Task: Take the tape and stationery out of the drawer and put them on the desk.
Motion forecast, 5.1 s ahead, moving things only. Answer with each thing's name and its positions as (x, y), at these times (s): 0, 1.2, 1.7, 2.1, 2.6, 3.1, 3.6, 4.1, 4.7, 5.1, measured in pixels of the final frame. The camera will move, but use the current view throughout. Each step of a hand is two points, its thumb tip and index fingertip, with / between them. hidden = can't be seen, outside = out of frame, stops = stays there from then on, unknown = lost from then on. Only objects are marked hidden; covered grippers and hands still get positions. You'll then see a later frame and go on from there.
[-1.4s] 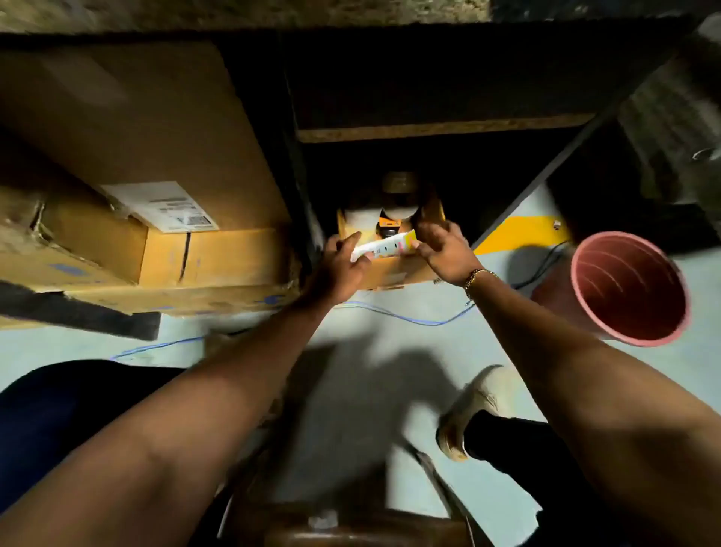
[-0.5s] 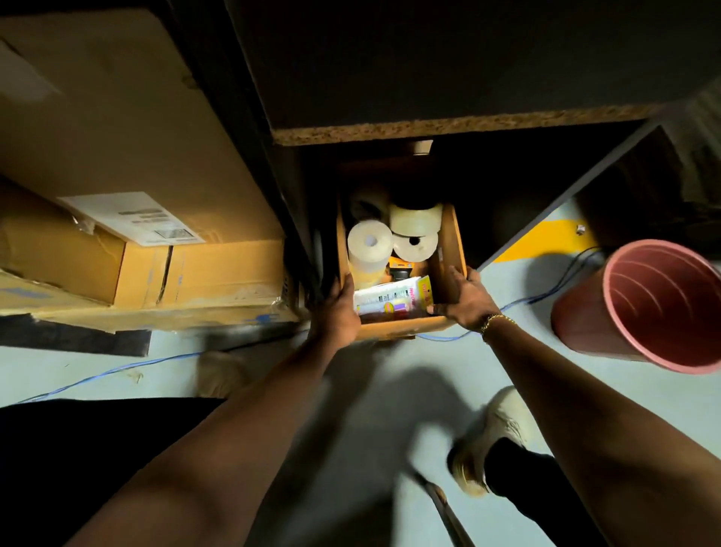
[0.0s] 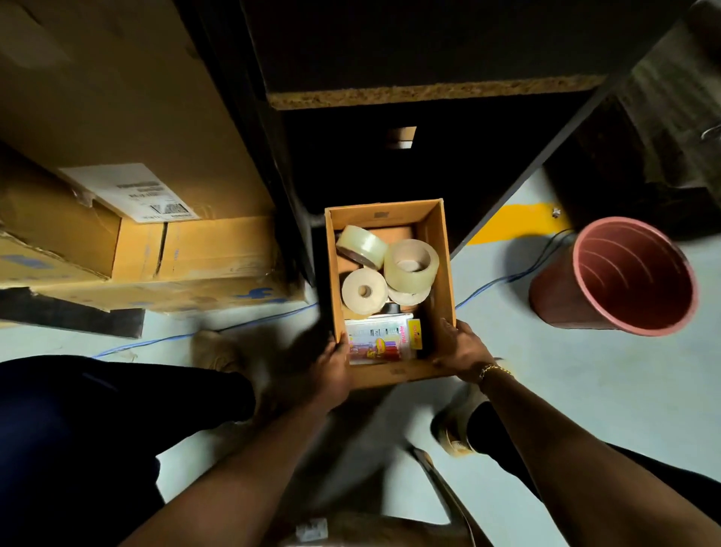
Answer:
large clear tape roll with white core: (362, 247) (371, 250) (372, 251) (372, 249) (367, 247) (373, 234) hidden outside outside outside
large clear tape roll with brown core: (411, 265) (406, 262) (406, 265) (405, 266) (405, 257) (462, 259) hidden outside outside outside
left hand: (346, 360)/(343, 330) (360, 262)/(378, 232) (375, 273)/(378, 240) (377, 272)/(386, 239) (382, 257)/(382, 244) (366, 281)/(399, 238) unknown
right hand: (433, 363)/(445, 318) (392, 289)/(393, 238) (393, 299)/(391, 241) (393, 300)/(392, 244) (398, 290)/(389, 232) (434, 292)/(456, 213) unknown

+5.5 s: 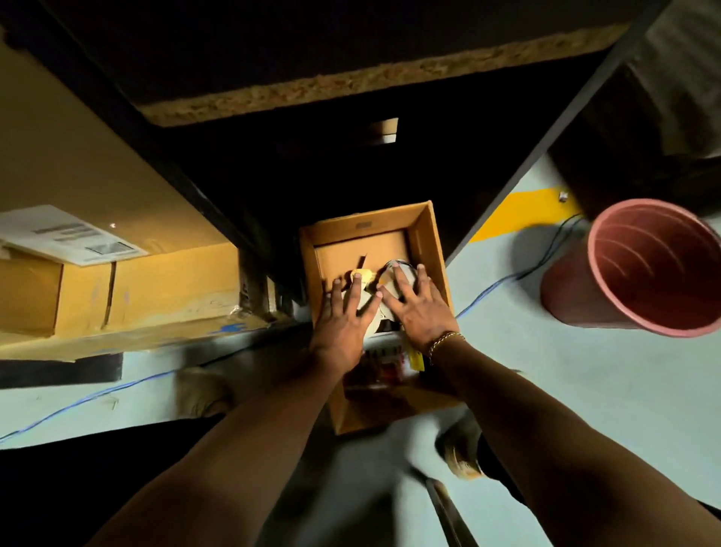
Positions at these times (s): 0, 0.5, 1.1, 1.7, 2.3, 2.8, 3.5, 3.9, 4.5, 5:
large white label roll: (358, 310) (360, 308) (333, 313) hidden hidden hidden hidden hidden hidden hidden
large white label roll: (398, 288) (396, 283) (426, 287) hidden hidden hidden hidden hidden hidden hidden
left hand: (359, 347)/(375, 285) (365, 337)/(364, 279) (357, 376)/(353, 256) unknown
right hand: (412, 310)/(379, 280) (400, 309)/(375, 271) (399, 333)/(403, 227) unknown

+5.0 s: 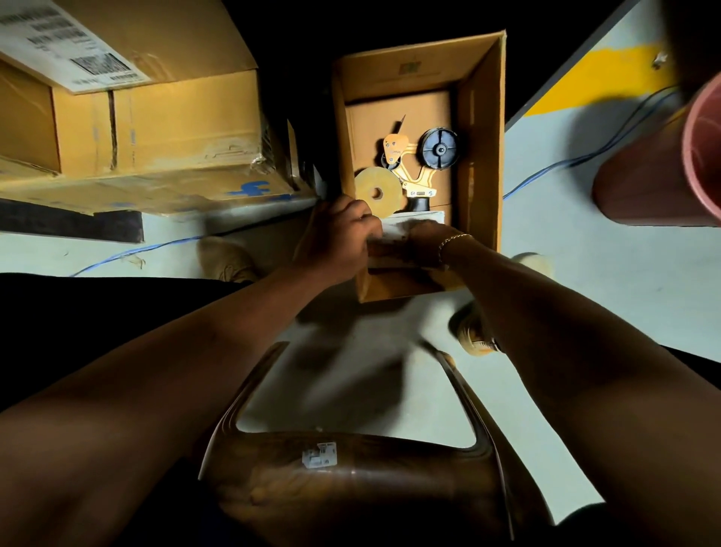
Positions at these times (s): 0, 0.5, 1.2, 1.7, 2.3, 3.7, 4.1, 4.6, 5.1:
colorful pen packets: (403, 235) (426, 197) (358, 243) hidden hidden hidden hidden hidden hidden
left hand: (360, 235)/(375, 235) (409, 204)/(401, 189) unknown
right hand: (401, 251)/(404, 243) (430, 229)/(412, 202) (400, 381)/(365, 215) unknown

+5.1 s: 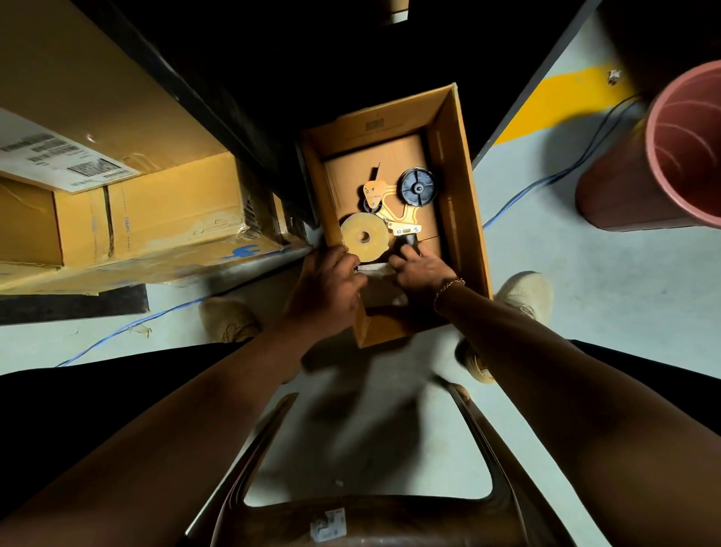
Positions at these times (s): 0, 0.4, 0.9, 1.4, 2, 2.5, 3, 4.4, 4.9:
open cardboard box: (395, 217) (395, 217) (395, 217) (395, 217) (395, 217) (395, 217) (395, 217) (397, 218) (381, 166)
stack of printed paper slips: (384, 284) (384, 281) (393, 245) (404, 227) hidden hidden hidden hidden hidden
left hand: (354, 292)/(356, 281) (355, 291)/(358, 279) (353, 286)/(360, 276) (395, 248)/(372, 186) unknown
right hand: (402, 285)/(395, 276) (405, 274)/(399, 259) (420, 250)/(412, 253) (438, 264)/(416, 236) unknown

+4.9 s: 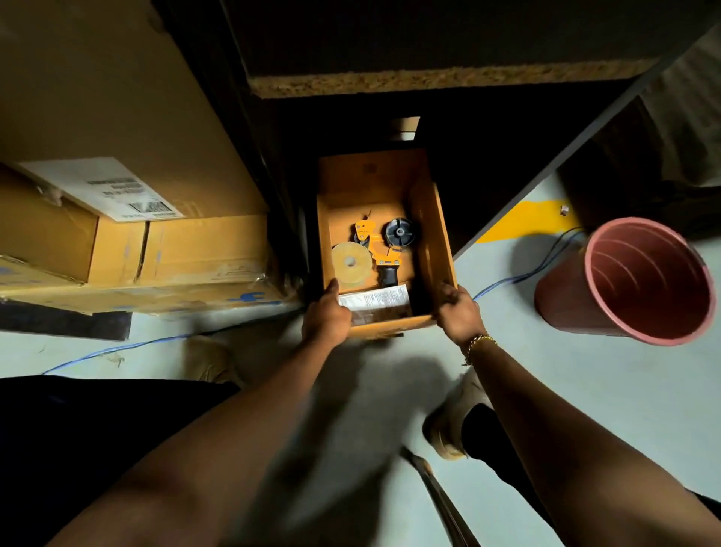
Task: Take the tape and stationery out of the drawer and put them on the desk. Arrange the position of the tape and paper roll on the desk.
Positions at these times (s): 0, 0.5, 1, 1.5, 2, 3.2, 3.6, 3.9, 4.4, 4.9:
open cardboard box: (383, 246) (379, 223) (380, 219) (380, 239) (380, 239) hidden hidden hidden hidden hidden
left hand: (338, 306)/(333, 275) (344, 238)/(332, 220) (354, 239)/(335, 215) (330, 280)/(337, 193) unknown
right hand: (444, 311)/(434, 291) (417, 225)/(421, 218) (420, 233)/(425, 229) (461, 227)/(451, 173) unknown

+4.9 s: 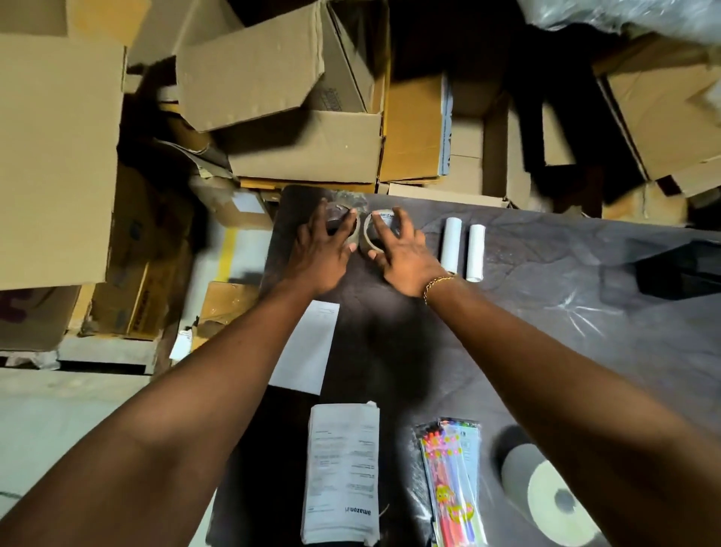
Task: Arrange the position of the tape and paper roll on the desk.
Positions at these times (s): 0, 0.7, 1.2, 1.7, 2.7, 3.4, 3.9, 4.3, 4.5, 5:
large clear tape roll with white core: (700, 530) (700, 530) (700, 530) (702, 532) (449, 370) (319, 233) stops
large clear tape roll with brown core: outside outside outside outside (523, 354) (384, 243) (375, 234) stops
thin pale tape roll: (339, 226) (689, 418) (687, 425) stops
thin brown tape roll: (384, 231) outside outside stops
slim white paper roll: (451, 245) (451, 245) (451, 245) (451, 245) (451, 245) (451, 245) (451, 245) (451, 245) (452, 241) (561, 320)
slim white paper roll: (475, 252) (475, 252) (475, 252) (475, 252) (475, 252) (475, 252) (475, 252) (475, 252) (476, 248) (631, 324)
left hand: (351, 244)/(354, 209) (713, 463)/outside outside outside (488, 415)/(458, 333) (343, 262)/(330, 208) (342, 260)/(324, 203) (417, 284)/(420, 248) (462, 273)/(468, 246) (568, 365)/(577, 341)
right hand: (372, 253)/(376, 212) outside outside outside (523, 409)/(526, 326) (360, 272)/(383, 215) (349, 261)/(378, 207) (466, 267)/(481, 248) (462, 273)/(464, 250) (629, 365)/(613, 337)

